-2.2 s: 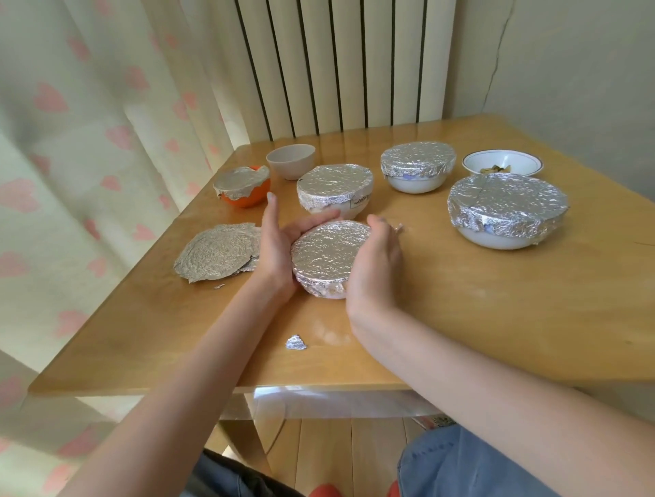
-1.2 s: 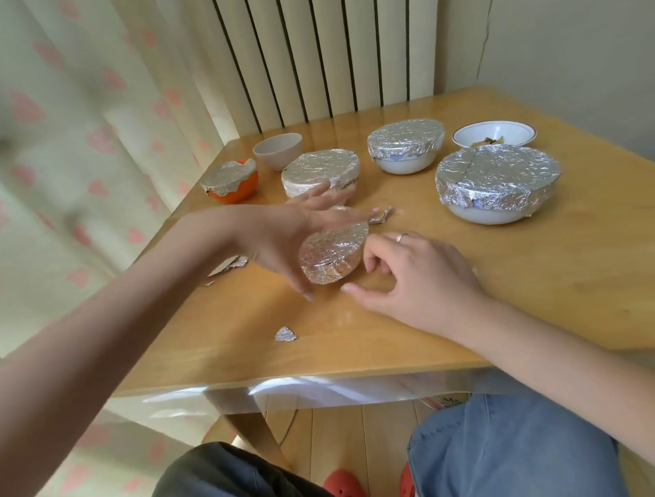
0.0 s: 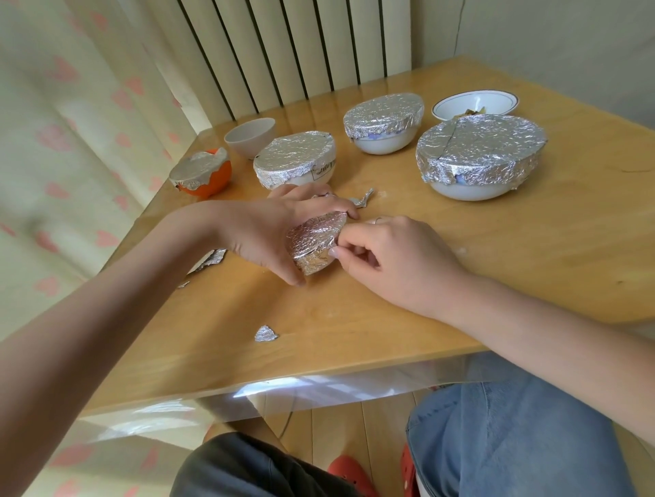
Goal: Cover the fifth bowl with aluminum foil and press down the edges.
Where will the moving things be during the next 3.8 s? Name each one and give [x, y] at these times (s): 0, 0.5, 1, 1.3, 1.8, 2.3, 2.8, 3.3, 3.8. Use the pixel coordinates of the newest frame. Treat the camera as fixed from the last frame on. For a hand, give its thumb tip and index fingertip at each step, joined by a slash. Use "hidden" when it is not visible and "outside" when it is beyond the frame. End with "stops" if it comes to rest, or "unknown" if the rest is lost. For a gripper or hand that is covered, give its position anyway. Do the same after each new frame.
small foil-covered bowl: [315, 241] [315, 241] [315, 242] [314, 242] [317, 234] [310, 241] [311, 243] [312, 232] [299, 234]
left hand: [303, 288]/[364, 217] [306, 285]/[364, 213] [304, 290]/[369, 212] [306, 289]/[364, 215] [319, 280]/[349, 204] [315, 306]/[358, 235] [311, 293]/[355, 230] [325, 272]/[347, 215] [310, 305]/[346, 195]
right hand: [333, 246]/[350, 260] [339, 247]/[349, 259] [328, 248]/[365, 251] [325, 248]/[363, 234] [333, 261]/[352, 247] [310, 261]/[339, 242] [323, 257]/[363, 219] [322, 221]/[352, 212] [304, 256]/[337, 231]

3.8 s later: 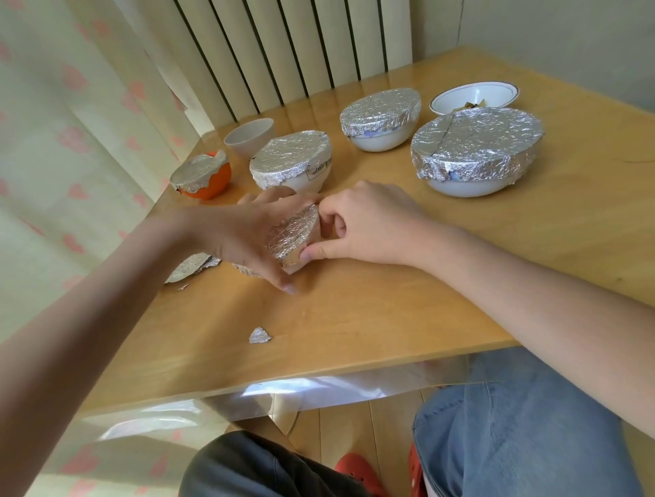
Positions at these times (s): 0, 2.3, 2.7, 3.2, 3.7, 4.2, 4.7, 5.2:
small foil-covered bowl: [291, 236] [291, 236] [290, 238] [290, 239] [292, 239] [291, 236] [274, 250] [282, 249]
left hand: [302, 307]/[337, 195] [319, 276]/[334, 204] [309, 271]/[333, 215] [309, 269]/[332, 209] [309, 267]/[334, 213] [307, 268]/[330, 210] [285, 308]/[322, 194] [283, 300]/[324, 224]
right hand: [296, 258]/[330, 232] [314, 241]/[322, 224] [311, 241]/[326, 236] [319, 230]/[334, 244] [315, 275]/[317, 218] [326, 259]/[304, 220] [303, 269]/[307, 236] [313, 256]/[318, 234]

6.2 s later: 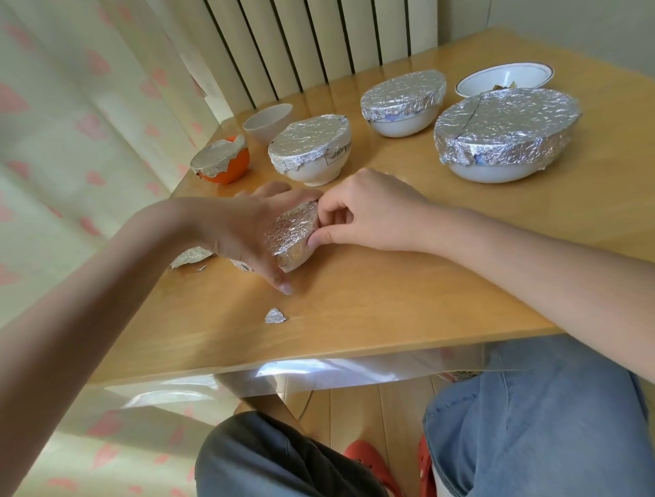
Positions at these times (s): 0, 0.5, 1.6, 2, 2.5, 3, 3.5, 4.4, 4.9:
small foil-covered bowl: [290, 236] [288, 232] [278, 237] [277, 236] [283, 233] [285, 241] [287, 240] [285, 241] [276, 240]
left hand: [293, 300]/[336, 195] [298, 298]/[341, 198] [275, 295]/[325, 204] [277, 296]/[330, 204] [290, 278]/[316, 190] [292, 293]/[332, 212] [289, 294]/[331, 207] [284, 289]/[327, 193] [298, 302]/[310, 167]
right hand: [300, 241]/[326, 236] [306, 237]/[344, 218] [286, 246]/[320, 242] [291, 239]/[326, 229] [295, 220]/[328, 216] [291, 254]/[322, 238] [302, 244]/[322, 246] [296, 238]/[325, 238] [314, 259]/[333, 242]

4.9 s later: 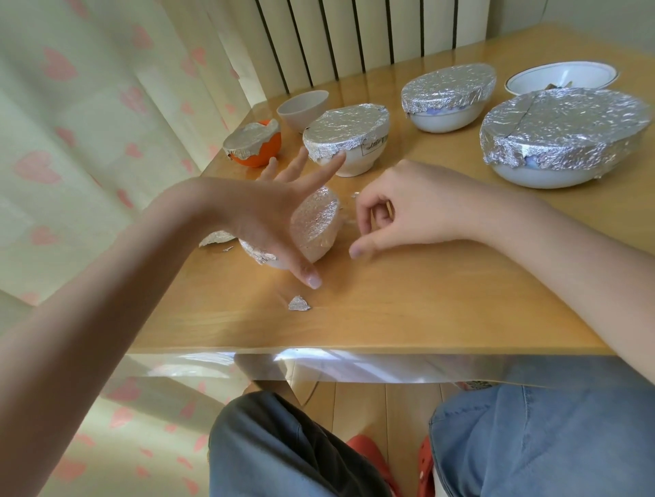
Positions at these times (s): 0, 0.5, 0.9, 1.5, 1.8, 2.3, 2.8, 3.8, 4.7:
small foil-covered bowl: [307, 227] [308, 228] [310, 228] [291, 227] [292, 226] [292, 226] [283, 226] [292, 217] [404, 167]
left hand: [325, 292]/[347, 156] [313, 296]/[361, 185] [314, 295]/[360, 182] [222, 143]/[252, 140] [216, 180]/[278, 187] [213, 181]/[281, 192] [208, 178]/[280, 189] [193, 184]/[264, 176] [293, 127]/[362, 123]
right hand: [344, 251]/[364, 235] [316, 242]/[347, 246] [318, 246]/[354, 238] [342, 134]/[346, 162] [293, 152]/[284, 180] [332, 127]/[285, 177] [339, 180]/[319, 185] [358, 172]/[328, 181] [464, 115]/[427, 115]

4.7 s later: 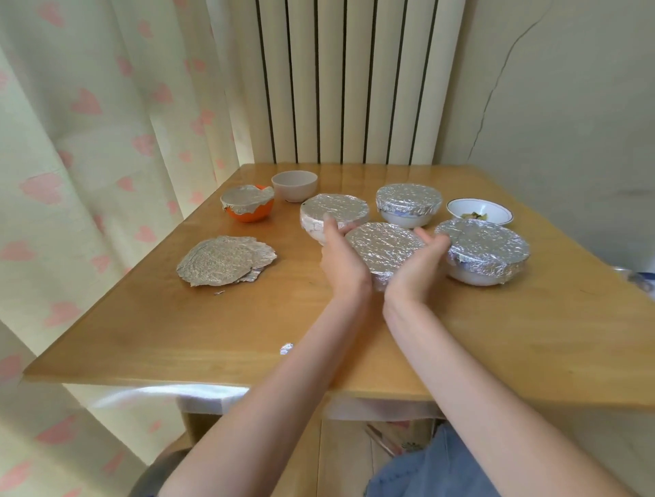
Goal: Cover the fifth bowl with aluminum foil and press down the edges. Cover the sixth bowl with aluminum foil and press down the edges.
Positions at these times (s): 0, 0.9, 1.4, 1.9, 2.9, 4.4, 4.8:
small foil-covered bowl: [384, 252] [410, 265] stops
plain white bowl with food pieces: [295, 185] [295, 185] [295, 185] [303, 180] [294, 280] stops
round aluminum foil sheet: [216, 261] [216, 261] [216, 261] [216, 261] [216, 261] [232, 225] [277, 204]
left hand: [316, 212]/[360, 217] [338, 242]/[353, 247] [285, 165]/[297, 159] [296, 183]/[292, 188] [295, 326]/[262, 241] [176, 221]/[188, 225] [198, 219]/[212, 224]
right hand: [430, 229]/[404, 221] [462, 270]/[459, 257] [329, 160]/[313, 154] [312, 187]/[312, 184] [320, 286]/[316, 282] [290, 206]/[290, 197] [298, 187]/[303, 188]

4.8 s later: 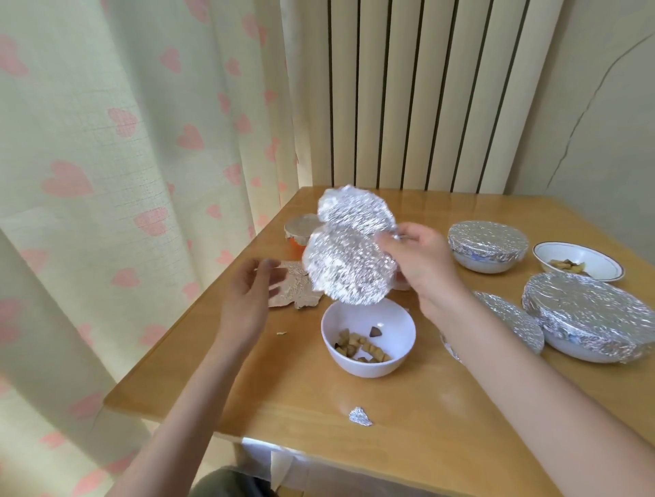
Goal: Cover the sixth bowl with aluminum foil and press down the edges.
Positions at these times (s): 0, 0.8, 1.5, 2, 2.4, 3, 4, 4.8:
round aluminum foil sheet: [350, 251] [373, 284] [360, 332] [372, 331] [378, 334] [372, 336] [361, 334] [367, 336]
left hand: [267, 259]/[281, 265] [288, 283]/[283, 313] [329, 313]/[317, 305] [361, 341]/[357, 277] [393, 367]/[375, 283] [394, 383]/[375, 282] [312, 262]/[336, 273] [328, 288]/[339, 324]
right hand: [373, 233]/[377, 233] [398, 267]/[401, 265] [400, 292]/[387, 289] [427, 290]/[397, 272] [411, 325]/[393, 300] [379, 291]/[369, 272] [382, 277]/[373, 278] [369, 277]/[374, 315]

